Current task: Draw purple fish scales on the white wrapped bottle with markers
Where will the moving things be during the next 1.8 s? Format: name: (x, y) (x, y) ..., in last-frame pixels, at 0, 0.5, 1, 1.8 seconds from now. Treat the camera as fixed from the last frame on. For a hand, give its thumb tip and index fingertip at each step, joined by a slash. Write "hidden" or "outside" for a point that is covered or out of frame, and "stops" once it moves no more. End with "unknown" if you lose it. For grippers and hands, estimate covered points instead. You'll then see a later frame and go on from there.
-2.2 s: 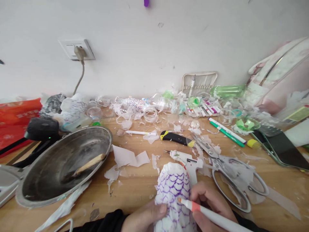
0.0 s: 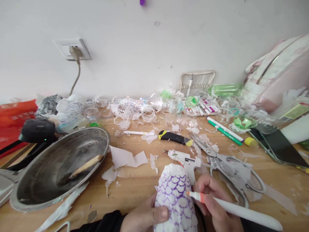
white marker with orange band: (234, 210) (221, 208) (220, 211) (238, 203)
left hand: (172, 211)/(188, 199) (172, 208)/(188, 196) (169, 214)/(186, 201) (173, 218)/(193, 198)
right hand: (203, 192)/(200, 202) (188, 192)/(189, 193) (191, 192)/(195, 197) (200, 189)/(195, 192)

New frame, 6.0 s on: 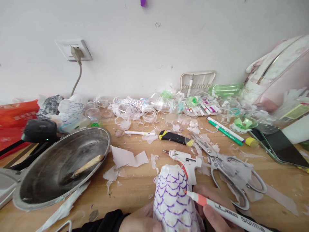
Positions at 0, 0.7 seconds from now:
white marker with orange band: (229, 215) (231, 204)
right hand: (205, 204)/(194, 203) (201, 186)/(203, 211)

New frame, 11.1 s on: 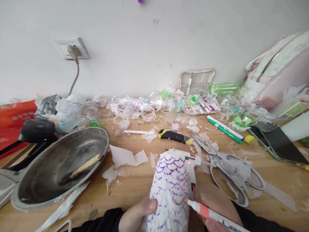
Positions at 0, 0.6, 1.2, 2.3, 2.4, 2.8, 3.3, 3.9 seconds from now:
white wrapped bottle with purple scales: (169, 193) (170, 192) (174, 190) (171, 192) (172, 192) (172, 193) (173, 192) (168, 187)
white marker with orange band: hidden (220, 222) (214, 210) (208, 214) (207, 215) (208, 211) (207, 216) (207, 229)
left hand: (157, 203)/(185, 205) (154, 193)/(174, 186) (164, 207)/(178, 176) (167, 220)/(181, 187) (170, 221)/(185, 194) (166, 221)/(187, 199) (167, 230)/(189, 204) (155, 195)/(177, 188)

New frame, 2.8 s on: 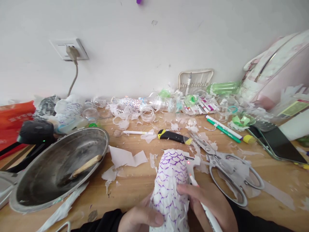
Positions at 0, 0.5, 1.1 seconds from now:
white wrapped bottle with purple scales: (171, 193) (172, 192) (167, 187)
white marker with orange band: (207, 210) (206, 215) (206, 228)
left hand: (165, 221)/(186, 199) (166, 230)/(188, 204) (155, 195)/(176, 188)
right hand: (195, 190)/(180, 191) (188, 211)/(176, 199) outside/(191, 230)

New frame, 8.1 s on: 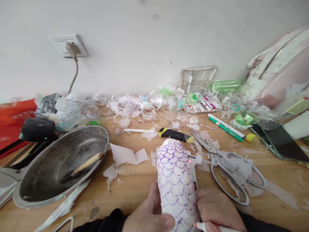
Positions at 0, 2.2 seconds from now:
white marker with orange band: (227, 230) (250, 231)
right hand: (211, 223)/outside (218, 219)/(210, 231)

